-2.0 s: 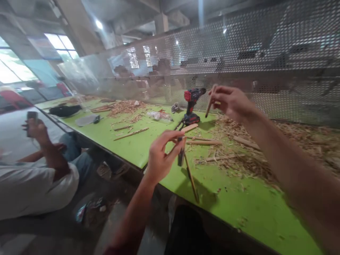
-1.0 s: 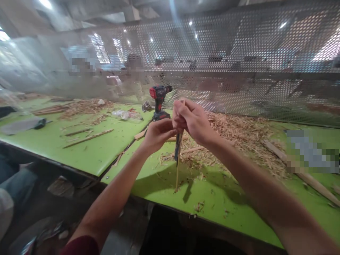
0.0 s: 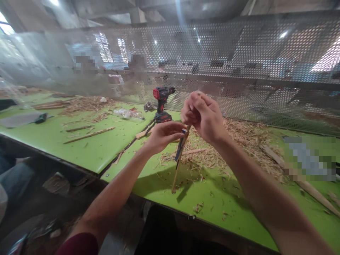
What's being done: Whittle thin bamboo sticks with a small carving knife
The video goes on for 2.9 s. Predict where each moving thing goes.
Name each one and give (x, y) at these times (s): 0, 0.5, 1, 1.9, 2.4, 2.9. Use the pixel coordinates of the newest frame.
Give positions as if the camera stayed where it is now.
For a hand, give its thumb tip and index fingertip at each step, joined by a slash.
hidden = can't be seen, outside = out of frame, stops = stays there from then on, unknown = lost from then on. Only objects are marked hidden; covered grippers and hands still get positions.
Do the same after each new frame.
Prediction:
short wooden-handled carving tool: (190, 123) (186, 124) (197, 131) (193, 140) (194, 143) (198, 153)
long thin bamboo stick: (177, 166) (179, 163) (188, 160) (193, 162) (195, 163) (193, 165)
left hand: (186, 136)/(185, 128) (183, 133)/(182, 127) (179, 128)/(176, 123) (185, 135)/(180, 129) (188, 136)/(182, 130) (185, 132)/(187, 131)
right hand: (192, 87)/(196, 108) (185, 98)/(189, 113) (190, 128)/(186, 132) (198, 146)/(190, 136) (198, 150)/(190, 139) (192, 161)/(189, 162)

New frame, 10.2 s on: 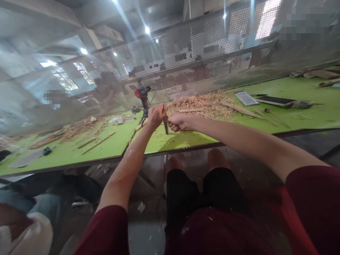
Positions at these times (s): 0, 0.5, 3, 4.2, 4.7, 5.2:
long thin bamboo stick: hidden hidden hidden hidden (165, 123) (175, 122)
left hand: (165, 104)/(165, 112) (165, 103)/(163, 112) (167, 102)/(164, 109) (152, 104)/(154, 114) (152, 104)/(156, 114) (146, 105)/(151, 116)

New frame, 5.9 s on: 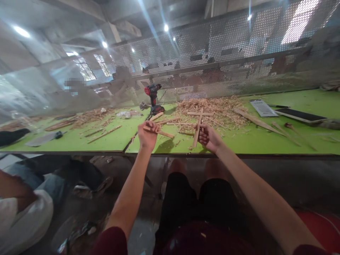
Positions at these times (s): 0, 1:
flat bamboo strip with a dark side: (160, 132) (155, 143)
short wooden-handled carving tool: (199, 127) (210, 119)
long thin bamboo stick: (198, 127) (205, 124)
left hand: (144, 118)/(150, 128) (137, 137)/(139, 148)
right hand: (199, 125)/(192, 129) (204, 118)/(209, 123)

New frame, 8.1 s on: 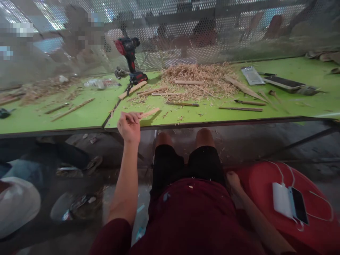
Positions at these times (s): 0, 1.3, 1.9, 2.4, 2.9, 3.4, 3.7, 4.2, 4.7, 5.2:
flat bamboo strip with a dark side: (146, 114) (145, 114) (145, 115) (146, 114) (146, 113) (143, 113) (142, 112) (145, 111) (160, 112) (177, 129)
long carving knife with a dark blade: (183, 104) (183, 104) (183, 104) (183, 104) (183, 104) (183, 104) (183, 104) (194, 86) (187, 89) (187, 87)
left hand: (119, 109)/(130, 123) (124, 111)/(131, 123) (127, 111)/(133, 123) (128, 112)/(133, 124) (129, 111)/(134, 123) (136, 110)/(139, 119) (143, 111)/(139, 115) (140, 112)/(137, 112) (147, 114)/(146, 116) (175, 134)/(176, 138)
right hand: (224, 161)/(224, 161) (197, 169)/(197, 171) (215, 140)/(215, 142) (214, 141)/(214, 142) (217, 94)/(216, 96) (201, 104)/(198, 102) (192, 103)/(190, 106) (197, 93)/(200, 90) (184, 95)/(178, 103) (187, 97)/(183, 107)

